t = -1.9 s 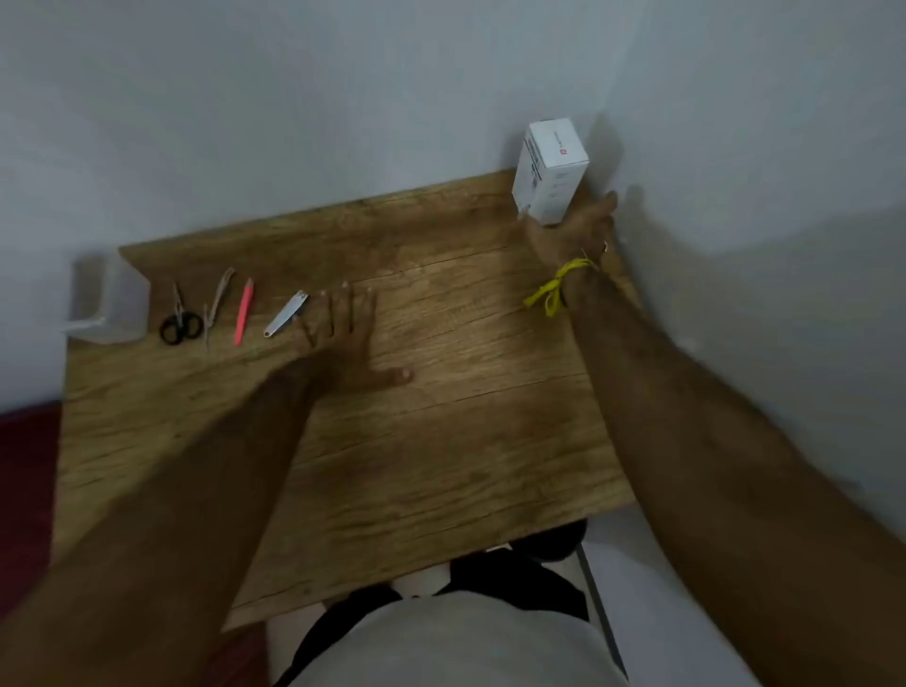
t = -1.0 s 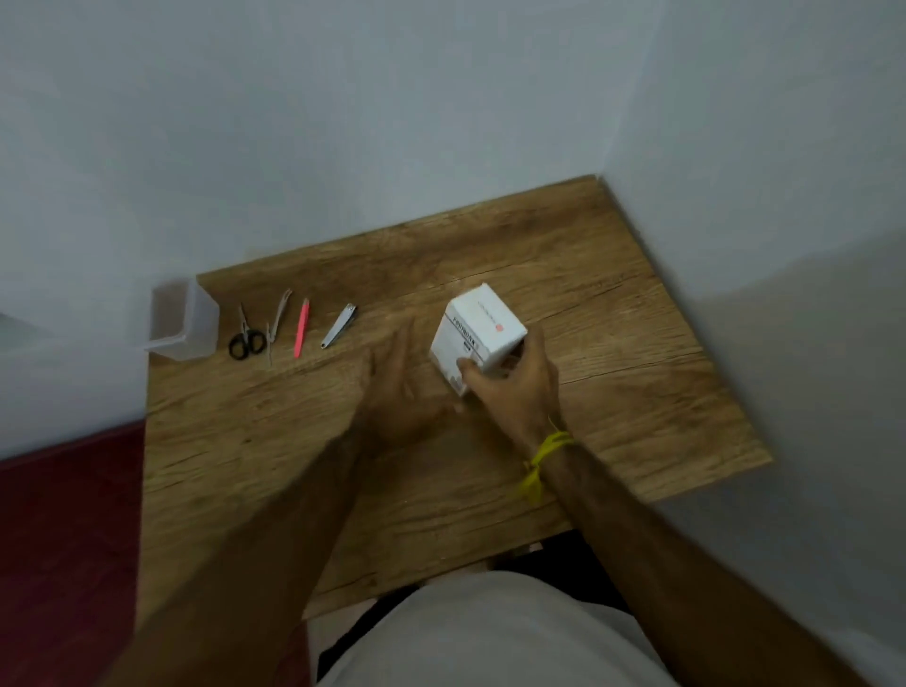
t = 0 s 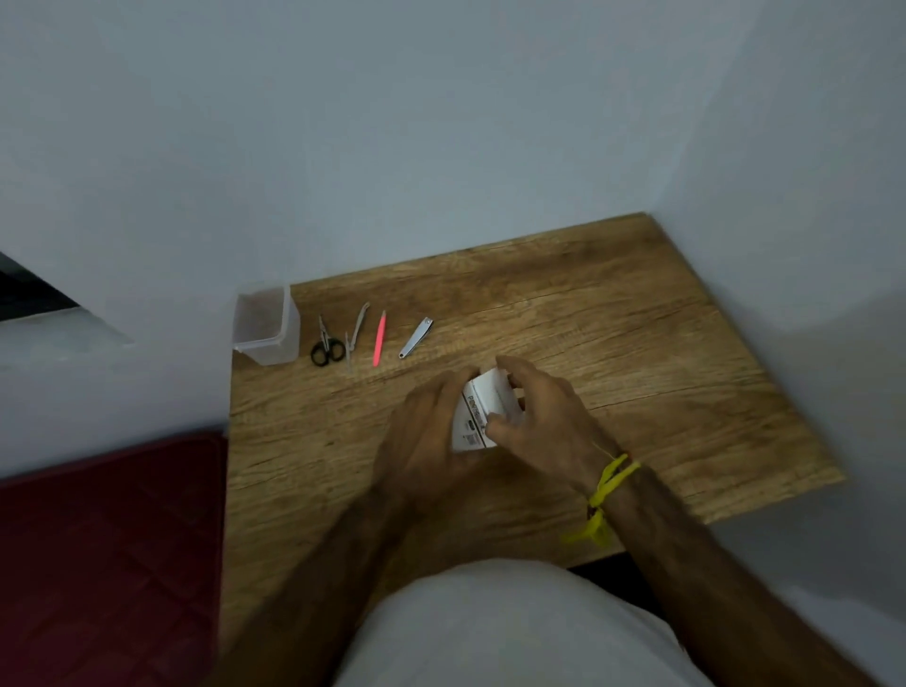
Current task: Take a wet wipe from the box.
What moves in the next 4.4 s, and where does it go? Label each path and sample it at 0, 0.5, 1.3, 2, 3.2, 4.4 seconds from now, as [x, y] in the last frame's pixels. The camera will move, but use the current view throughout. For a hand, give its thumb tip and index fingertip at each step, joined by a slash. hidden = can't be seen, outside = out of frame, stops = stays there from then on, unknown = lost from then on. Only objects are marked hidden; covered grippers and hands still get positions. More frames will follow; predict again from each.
white cardboard box: [481, 411] [498, 402] [484, 397] [494, 398] [494, 392] [495, 372]
green and orange wipe sachet: hidden hidden [480, 400] [502, 409] [509, 396] [568, 286]
left hand: [512, 441]/[477, 371] [505, 439]/[473, 361] [479, 435]/[461, 358] [492, 434]/[494, 354] [500, 428]/[489, 350] [502, 391]/[476, 345]
right hand: [485, 418]/[500, 353] [567, 385]/[537, 353] [517, 390]/[502, 386] [524, 389]/[502, 383] [515, 377]/[522, 367] [589, 290]/[597, 255]

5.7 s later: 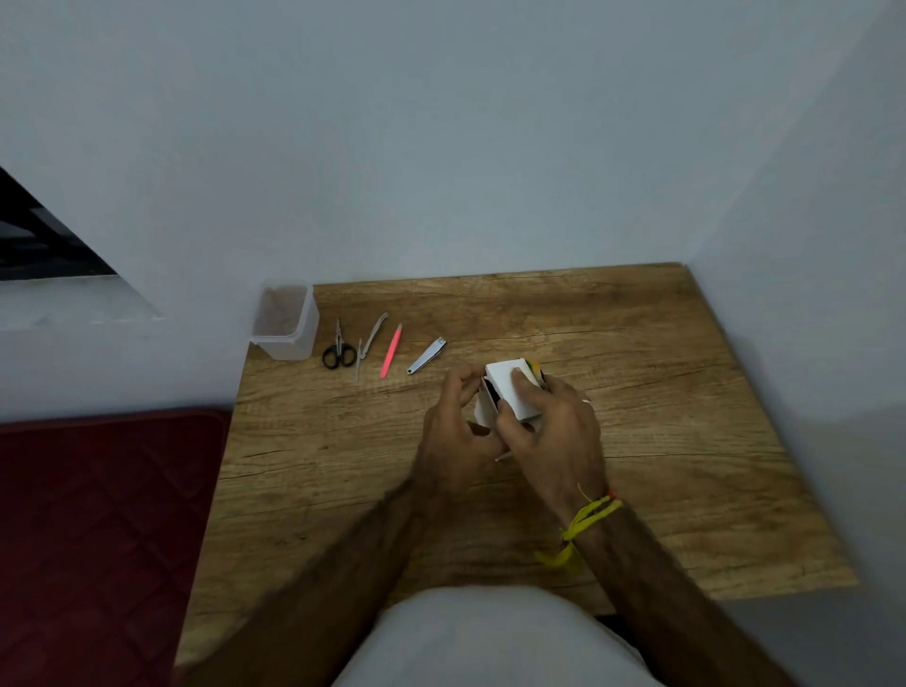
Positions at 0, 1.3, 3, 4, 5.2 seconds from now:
white cardboard box: [508, 392] [508, 388] [631, 277] stops
green and orange wipe sachet: [537, 371] [539, 379] [677, 293] [440, 468] [463, 446]
left hand: [520, 431]/[485, 368] [503, 430]/[496, 382] [508, 423]/[466, 353] [460, 497]/[441, 433] [481, 475]/[469, 417]
right hand: [504, 402]/[516, 374] [499, 404]/[502, 389] [656, 296]/[672, 293] [458, 458]/[466, 452] [485, 434]/[479, 424]

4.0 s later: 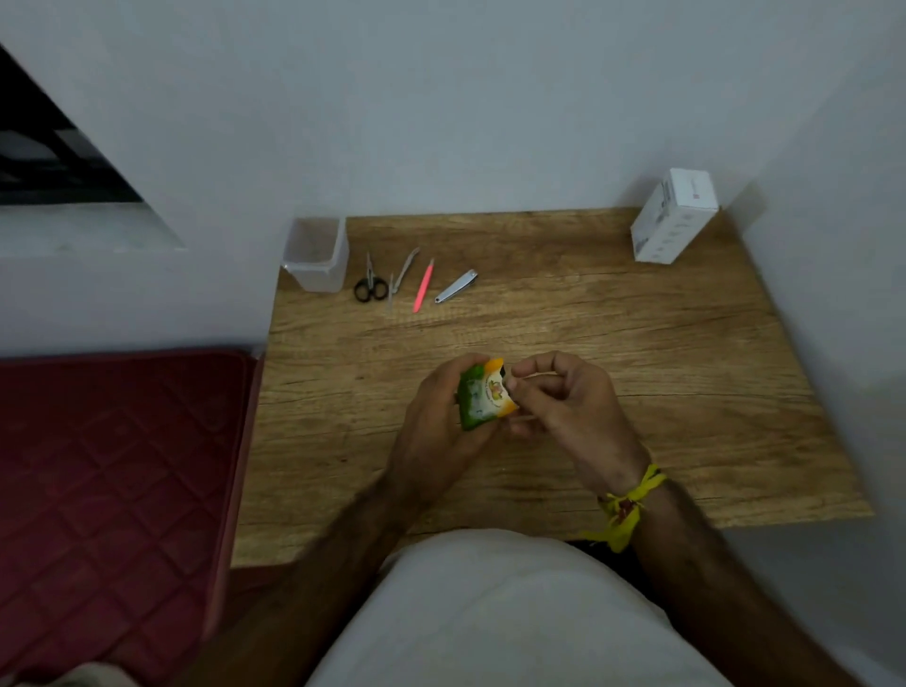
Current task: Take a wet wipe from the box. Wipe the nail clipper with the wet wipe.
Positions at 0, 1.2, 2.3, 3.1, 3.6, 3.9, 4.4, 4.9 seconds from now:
green and orange wipe sachet: [486, 392] [503, 377] [504, 371] [496, 372] [487, 366] [473, 358] [417, 382] [374, 375]
small white wet wipe: hidden hidden hidden hidden hidden [506, 352] [492, 348] [484, 349]
left hand: [504, 421]/[485, 360] [523, 402]/[512, 347] [485, 368]/[480, 329] [477, 339]/[494, 336] [467, 335]/[490, 336] [445, 329]/[468, 331] [389, 365]/[384, 350] [346, 357]/[325, 340]
right hand: [507, 381]/[513, 376] [530, 361]/[525, 351] [528, 372]/[522, 357] [505, 384]/[499, 370] [503, 368]/[488, 383] [511, 371]/[499, 368] [501, 348]/[499, 331] [473, 354]/[483, 347]

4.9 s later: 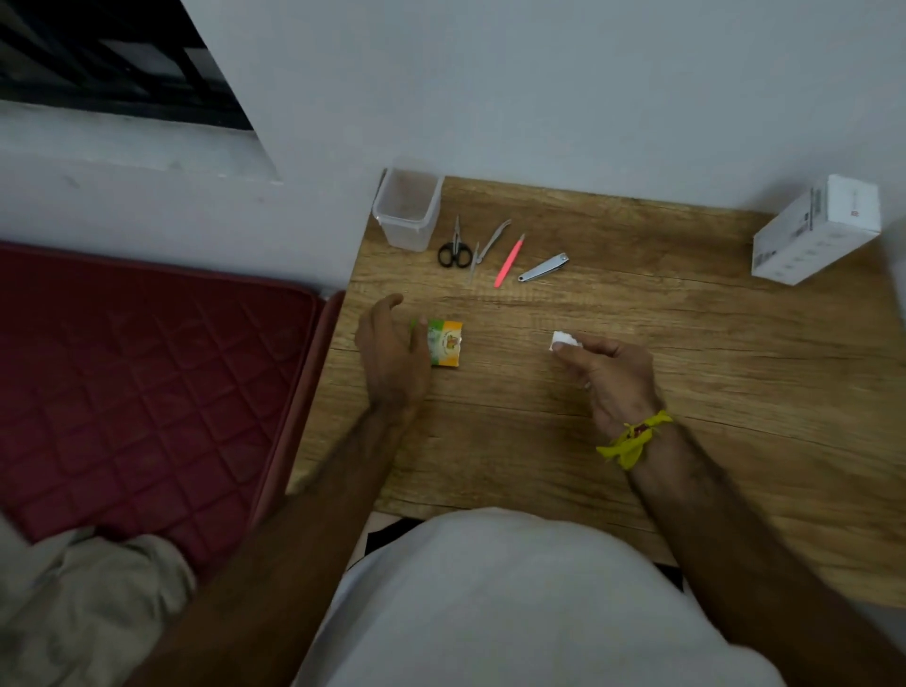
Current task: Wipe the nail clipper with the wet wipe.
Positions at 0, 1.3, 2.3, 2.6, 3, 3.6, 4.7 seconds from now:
small white wet wipe: [563, 340] [617, 309] [663, 359] [663, 360] [668, 347] [630, 339] [611, 335]
metal nail clipper: [544, 266] [560, 275] [602, 387] [600, 389] [605, 383] [616, 365] [602, 363]
left hand: [422, 320]/[404, 299] [559, 281]/[561, 275] [612, 400]/[610, 355] [611, 403]/[612, 366] [610, 395]/[611, 364] [621, 390]/[633, 362] [608, 378]/[617, 358]
right hand: [552, 343]/[563, 338] [617, 307]/[616, 306] [661, 360]/[662, 354] [655, 363]/[661, 358] [664, 352]/[667, 342] [643, 349]/[638, 338] [632, 344]/[623, 327]

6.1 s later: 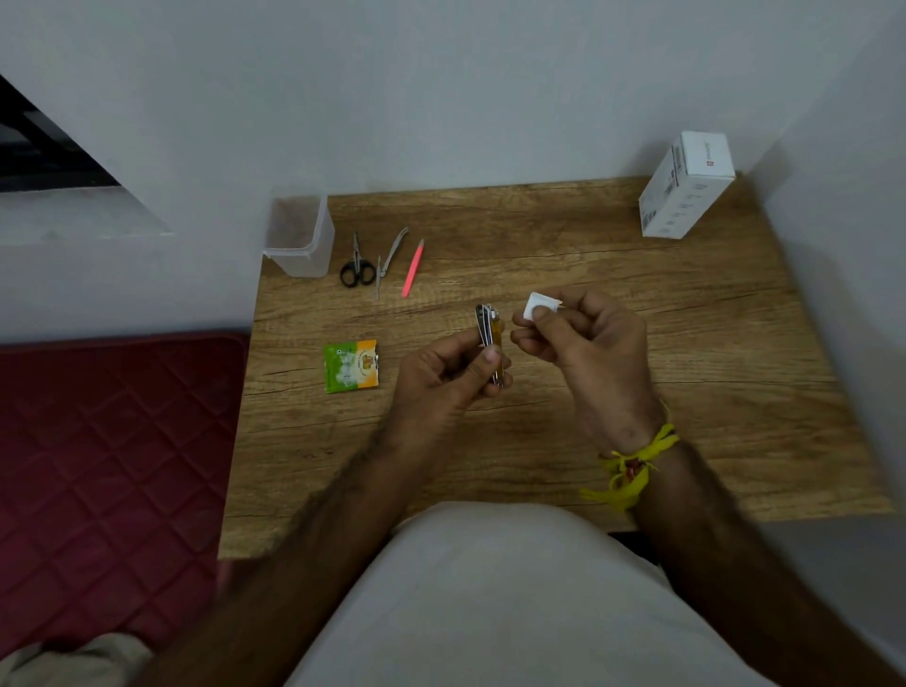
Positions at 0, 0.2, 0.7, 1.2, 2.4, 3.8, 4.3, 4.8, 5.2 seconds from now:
small white wet wipe: [541, 306] [537, 319] [539, 323] [523, 307] [511, 322] [492, 335] [495, 341] [491, 347] [485, 338]
right hand: [538, 312]/[540, 293] [538, 320]/[529, 299] [545, 305]/[531, 309] [522, 308]/[531, 300] [525, 328]/[518, 314] [509, 338]/[503, 323] [512, 343]/[506, 327] [511, 342]/[503, 326] [504, 338]/[496, 322]

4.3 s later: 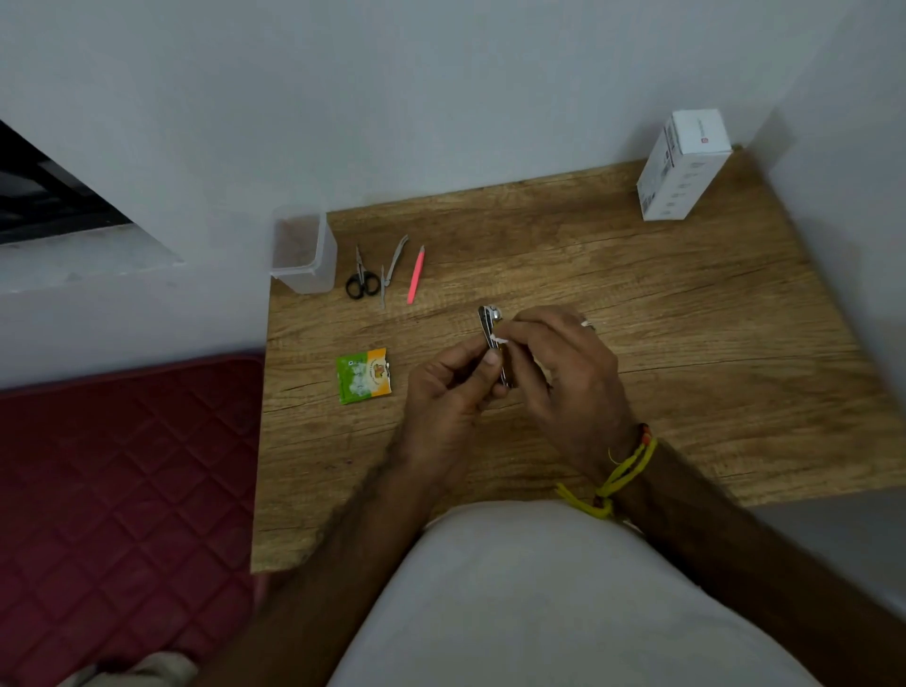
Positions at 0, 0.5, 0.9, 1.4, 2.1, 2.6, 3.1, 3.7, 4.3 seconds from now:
small white wet wipe: [498, 340] [495, 345] [489, 337] [488, 344] [498, 354] [506, 362] [496, 360] [498, 353] [498, 325]
metal nail clipper: [494, 340] [491, 335] [488, 329] [488, 329] [485, 333] [483, 332] [478, 331] [481, 333] [492, 342]
left hand: [499, 361]/[509, 340] [494, 361]/[504, 334] [490, 357]/[502, 334] [492, 356]/[502, 330] [491, 355]/[500, 332] [487, 350]/[498, 328] [483, 349]/[493, 323] [485, 353]/[495, 327] [495, 359]/[503, 333]
right hand: [516, 340]/[509, 325] [515, 339]/[505, 323] [507, 335]/[498, 321] [514, 337]/[502, 323] [516, 350]/[504, 336] [522, 355]/[508, 342] [516, 357]/[502, 344] [516, 350]/[504, 336] [515, 328]/[503, 311]

